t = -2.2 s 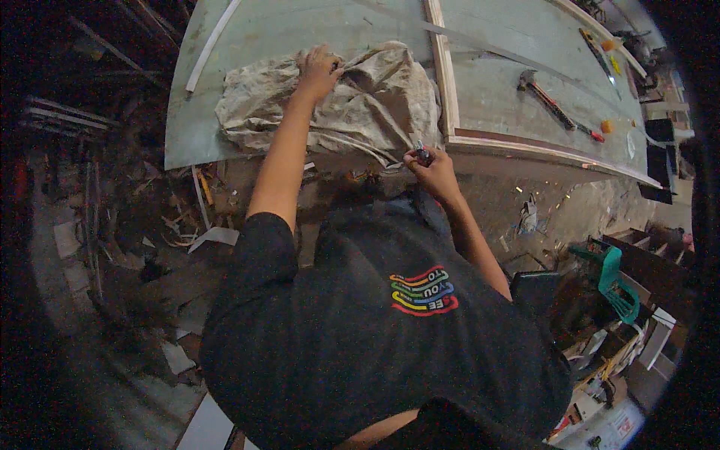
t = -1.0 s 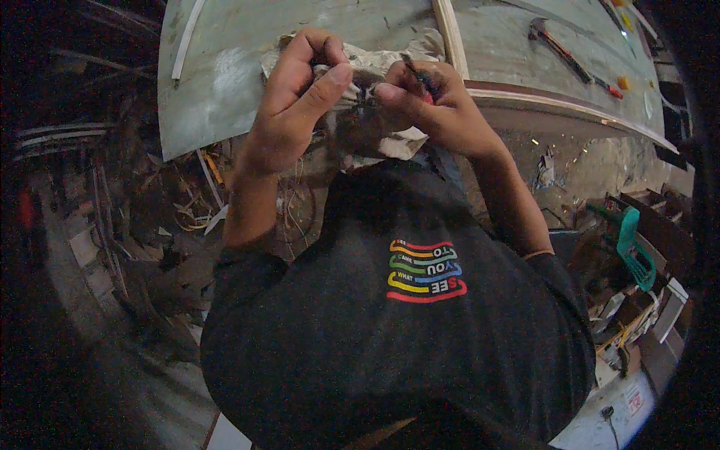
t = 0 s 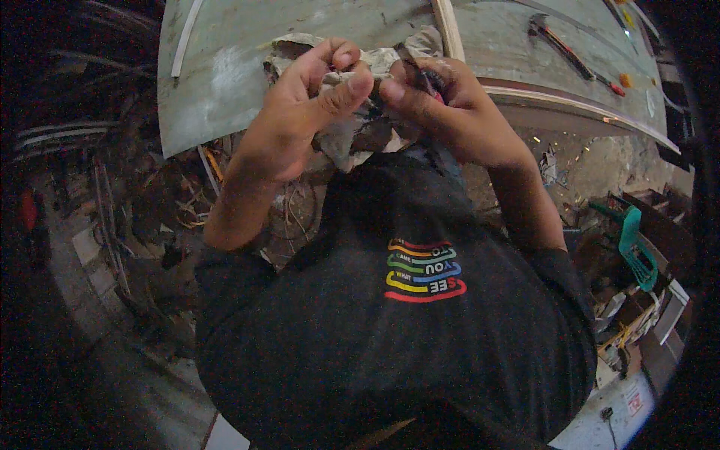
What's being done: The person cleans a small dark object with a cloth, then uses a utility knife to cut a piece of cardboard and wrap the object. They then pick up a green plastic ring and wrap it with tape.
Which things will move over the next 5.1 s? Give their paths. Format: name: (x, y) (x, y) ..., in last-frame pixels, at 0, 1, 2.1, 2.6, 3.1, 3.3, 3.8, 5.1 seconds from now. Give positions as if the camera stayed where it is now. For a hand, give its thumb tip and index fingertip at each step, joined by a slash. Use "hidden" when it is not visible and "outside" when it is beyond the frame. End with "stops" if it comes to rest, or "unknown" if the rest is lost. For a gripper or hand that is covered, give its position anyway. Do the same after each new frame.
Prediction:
stained beige cloth rag: (362, 118) (391, 145) (414, 154) (399, 111) (411, 133) (418, 138) (413, 114) (363, 87)
red utility knife: (425, 81) (472, 125) (498, 133) (510, 146) (500, 126) (521, 110) (536, 136) (469, 123)
left hand: (367, 77)/(355, 67) (345, 103)/(362, 111) (389, 188)/(382, 178) (416, 142)/(423, 124) (389, 164)/(391, 158) (382, 167)/(395, 152) (396, 118)/(424, 107) (286, 22)/(306, 47)
right hand: (384, 95)/(385, 105) (461, 117)/(420, 150) (463, 137)/(451, 156) (434, 138)/(457, 113) (463, 115)/(456, 128) (494, 87)/(468, 100) (464, 116)/(474, 97) (426, 123)/(424, 129)

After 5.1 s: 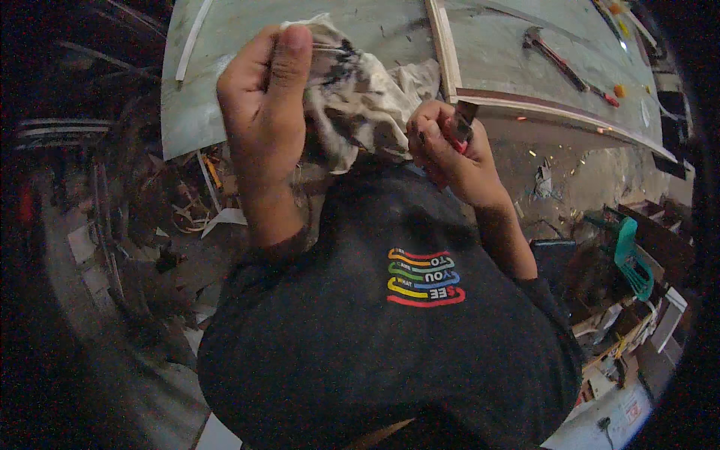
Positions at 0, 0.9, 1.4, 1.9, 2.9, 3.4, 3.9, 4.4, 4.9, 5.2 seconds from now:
stained beige cloth rag: (358, 96) (363, 104) (383, 77) (363, 86) (292, 98) (274, 82) (319, 112) (301, 120) (343, 107) (366, 114)
red utility knife: (459, 132) (423, 119) (419, 109) (403, 119) (390, 120) (356, 151) (365, 67) (398, 79) (476, 54) (479, 63)
left hand: (288, 32)/(306, 56) (344, 83)/(347, 66) (352, 49)/(351, 36) (323, 41)/(334, 41) (248, 48)/(269, 17) (184, 40)/(202, 23) (282, 55)/(271, 23) (238, 119)/(222, 99) (255, 96)/(262, 88) (295, 99)/(299, 89)
right hand: (417, 132)/(416, 138) (375, 116)/(383, 105) (382, 95)/(394, 88) (364, 113)/(370, 106) (324, 110)/(313, 75) (329, 138)/(327, 126) (328, 67)/(335, 75) (373, 131)/(371, 92) (434, 47)/(435, 42) (444, 39)/(441, 32)

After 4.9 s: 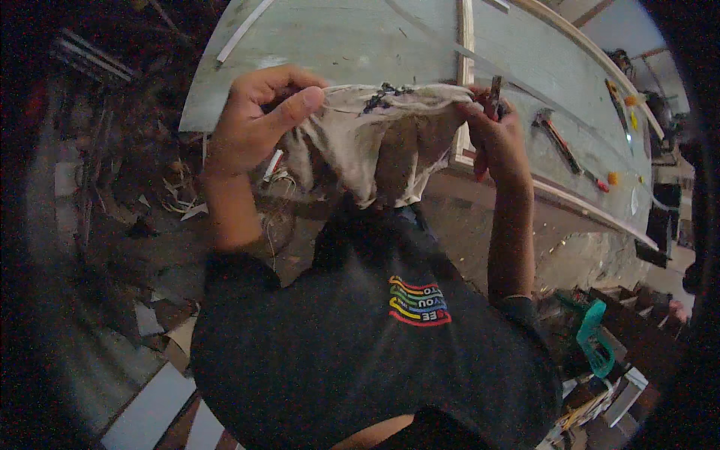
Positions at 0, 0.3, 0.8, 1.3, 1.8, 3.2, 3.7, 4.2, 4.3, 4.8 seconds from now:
stained beige cloth rag: (374, 135) (391, 145) (411, 177) (400, 187) (316, 156) (267, 143) (270, 137) (281, 137) (285, 135) (287, 133)
red utility knife: (489, 121) (490, 129) (459, 198) (453, 201) (389, 182) (346, 171) (346, 181) (343, 156) (343, 149) (352, 147)
left hand: (314, 100)/(318, 96) (348, 114)/(351, 107) (395, 167)/(389, 156) (372, 173)/(361, 160) (277, 155)/(229, 145) (221, 181)/(186, 141) (239, 147)/(204, 127) (258, 137)/(214, 122) (257, 133)/(213, 121) (256, 124)/(221, 108)
right hand: (458, 108)/(459, 104) (467, 103)/(466, 97) (423, 192)/(427, 181) (419, 199)/(419, 213) (341, 185)/(359, 202) (286, 174)/(296, 146) (303, 166)/(299, 146) (308, 156)/(321, 154) (306, 156)/(323, 155) (308, 158)/(319, 162)

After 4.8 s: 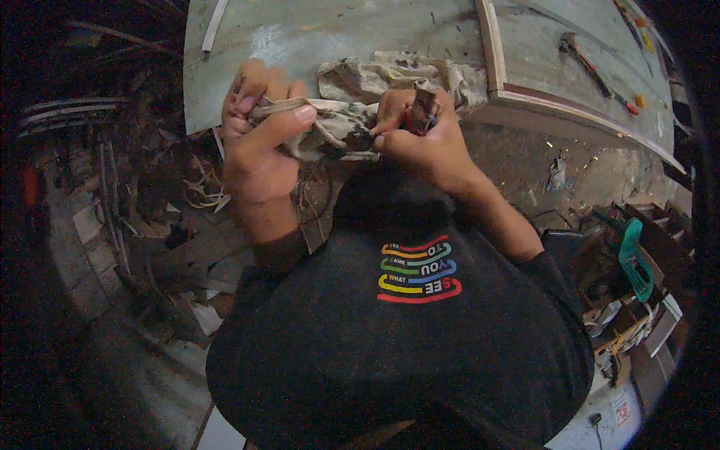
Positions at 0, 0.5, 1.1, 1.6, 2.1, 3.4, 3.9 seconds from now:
stained beige cloth rag: (343, 115) (341, 110) (323, 100) (299, 102) (345, 30) outside (292, 15)
red utility knife: (420, 115) (422, 110) (425, 85) (389, 100) hidden (469, 153) (420, 113)
left hand: (307, 116)/(250, 108) (306, 99)/(252, 93) (261, 119)/(217, 93) (167, 100)/(124, 104) unknown
right hand: (371, 136)/(384, 137) (364, 132)/(372, 126) (376, 94)/(381, 47) (367, 110)/(369, 83) outside (481, 115)/(476, 114) (409, 69)/(408, 69)

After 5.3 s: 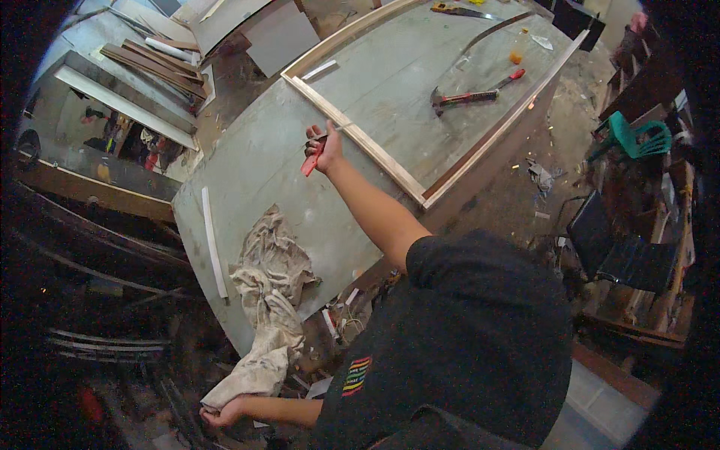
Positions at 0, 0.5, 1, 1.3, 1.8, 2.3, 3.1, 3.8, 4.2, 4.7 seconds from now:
stained beige cloth rag: (270, 298) (271, 307) (272, 310) (272, 311) (271, 311) (256, 320) (281, 271) (271, 270) (258, 292) (258, 303)
red utility knife: (314, 156) (301, 192) (271, 211) (274, 210) (302, 226) (344, 247) (380, 253) (378, 263) (315, 266) (281, 255)
long thin grey edging strip: (422, 85) (366, 115) (372, 121) (372, 121) (345, 133) (336, 157) (351, 134) stops
left hand: (203, 414)/(197, 405) (214, 427)/(206, 417) (224, 430)/(214, 421) (225, 431)/(216, 423) (225, 431)/(218, 421) (217, 396)/(217, 390) (247, 244)/(231, 237) (243, 215)/(238, 215) (214, 251)/(215, 251) (211, 277)/(207, 272)
right hand: (329, 121)/(316, 128) (285, 161)/(280, 165) (260, 176)/(251, 187) (262, 180)/(261, 190) (289, 189)/(287, 213) (316, 226)/(326, 233) (373, 241)/(366, 237) (369, 254)/(363, 248) (303, 266)/(297, 259) (265, 271)/(269, 255)

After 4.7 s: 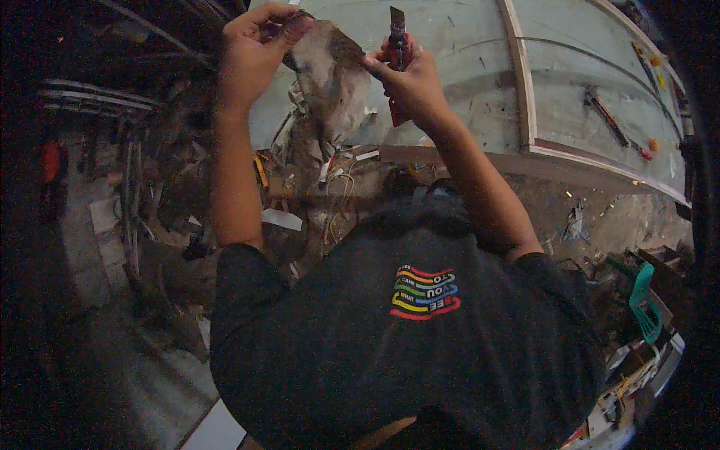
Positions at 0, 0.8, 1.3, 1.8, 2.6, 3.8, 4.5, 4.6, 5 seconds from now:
stained beige cloth rag: (328, 90) (313, 86) (333, 86) (315, 99) (295, 83) (310, 107) (291, 101) (289, 104) (272, 103)
red utility knife: (398, 62) (392, 77) (410, 92) (379, 116) (339, 88) (340, 137) (337, 158) (350, 178) (449, 246)
left hand: (303, 22)/(298, 16) (256, 11)/(253, 16) (278, 19)/(273, 38) (238, 33)/(237, 50) (245, 2)/(239, 16) (316, 12)/(318, 25) (233, 4)/(243, 14) (211, 7)/(221, 16) (170, 6)/(175, 14)
right hand: (366, 64)/(382, 52) (362, 79)/(377, 65) (392, 81)/(396, 84) (351, 112)/(354, 108) (320, 76)/(331, 73) (342, 98)/(345, 98) (333, 128)/(339, 127) (340, 153)/(348, 152) (459, 218)/(467, 207)

